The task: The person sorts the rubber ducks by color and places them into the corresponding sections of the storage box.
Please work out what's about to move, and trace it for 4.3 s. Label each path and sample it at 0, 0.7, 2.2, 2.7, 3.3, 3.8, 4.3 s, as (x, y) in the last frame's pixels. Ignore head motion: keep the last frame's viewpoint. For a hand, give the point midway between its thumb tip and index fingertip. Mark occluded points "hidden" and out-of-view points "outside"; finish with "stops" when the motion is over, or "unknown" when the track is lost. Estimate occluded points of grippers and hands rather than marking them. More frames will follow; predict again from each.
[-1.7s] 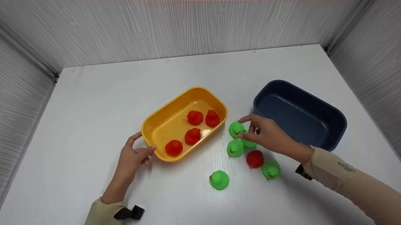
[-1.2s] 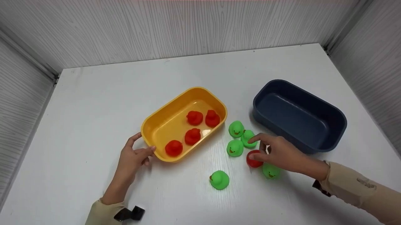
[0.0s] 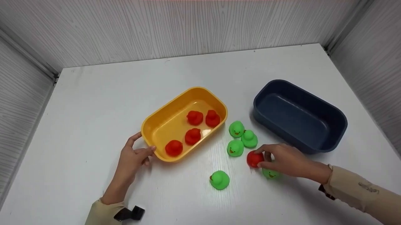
red rubber duck: (254, 159) (247, 148) (182, 118) (172, 119) (173, 125) (174, 128) (176, 128)
right hand: (255, 157) (249, 148) (183, 118) (172, 118) (172, 122) (172, 124) (176, 117)

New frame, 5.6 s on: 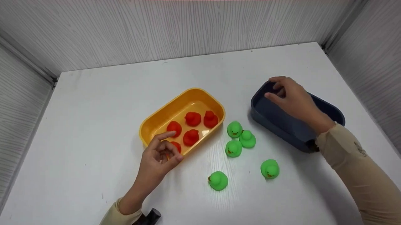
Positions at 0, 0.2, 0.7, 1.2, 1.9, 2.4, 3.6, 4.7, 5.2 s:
green rubber duck: (218, 181) (218, 181) (218, 181) (218, 181) (218, 181) (218, 181) (225, 151) (259, 111) (264, 111)
left hand: (178, 142) (185, 144) (202, 155) (210, 165) (213, 173) (213, 178) (220, 150) (253, 108) (259, 105)
right hand: (265, 84) (282, 84) (316, 93) (336, 104) (334, 115) stops

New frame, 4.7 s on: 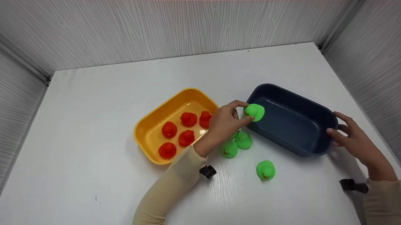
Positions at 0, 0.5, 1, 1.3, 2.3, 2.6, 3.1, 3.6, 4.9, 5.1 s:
green rubber duck: (266, 170) (266, 170) (266, 170) (266, 170) (266, 170) (266, 170) (266, 170) (266, 170) (269, 168) (275, 162)
left hand: (249, 109) (255, 106) (256, 107) (255, 109) (259, 106) (266, 116) (271, 145) (267, 163) (267, 168) (271, 162)

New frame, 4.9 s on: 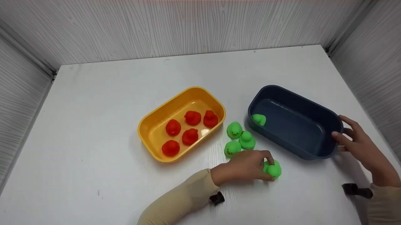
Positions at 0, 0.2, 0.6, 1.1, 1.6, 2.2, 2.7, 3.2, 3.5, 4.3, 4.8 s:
green rubber duck: (273, 169) (279, 163) (283, 143) (280, 119) (280, 108) (279, 116) (279, 123) (274, 125) stops
left hand: (270, 169) (275, 164) (281, 145) (278, 121) (277, 109) (277, 116) (278, 120) (282, 108) (279, 109) (255, 123) (240, 139)

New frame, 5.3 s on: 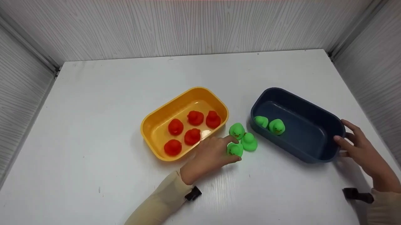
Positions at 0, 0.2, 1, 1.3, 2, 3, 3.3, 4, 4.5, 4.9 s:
green rubber duck: (235, 150) (235, 150) (236, 151) (242, 150) (265, 135) (303, 125) (303, 127) (297, 133) (294, 137) (291, 137)
left hand: (236, 147) (235, 148) (231, 148) (237, 148) (258, 134) (296, 123) (298, 125) (294, 129) (296, 129) (301, 127)

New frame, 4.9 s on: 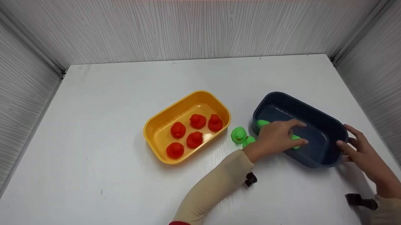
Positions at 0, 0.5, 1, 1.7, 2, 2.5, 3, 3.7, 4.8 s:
green rubber duck: (249, 142) (249, 142) (249, 142) (249, 142) (250, 146) (251, 146) (251, 146) (255, 148) (267, 123)
left hand: (303, 131) (298, 126) (272, 124) (254, 133) (251, 137) (249, 137) (249, 138) (252, 141) (263, 117)

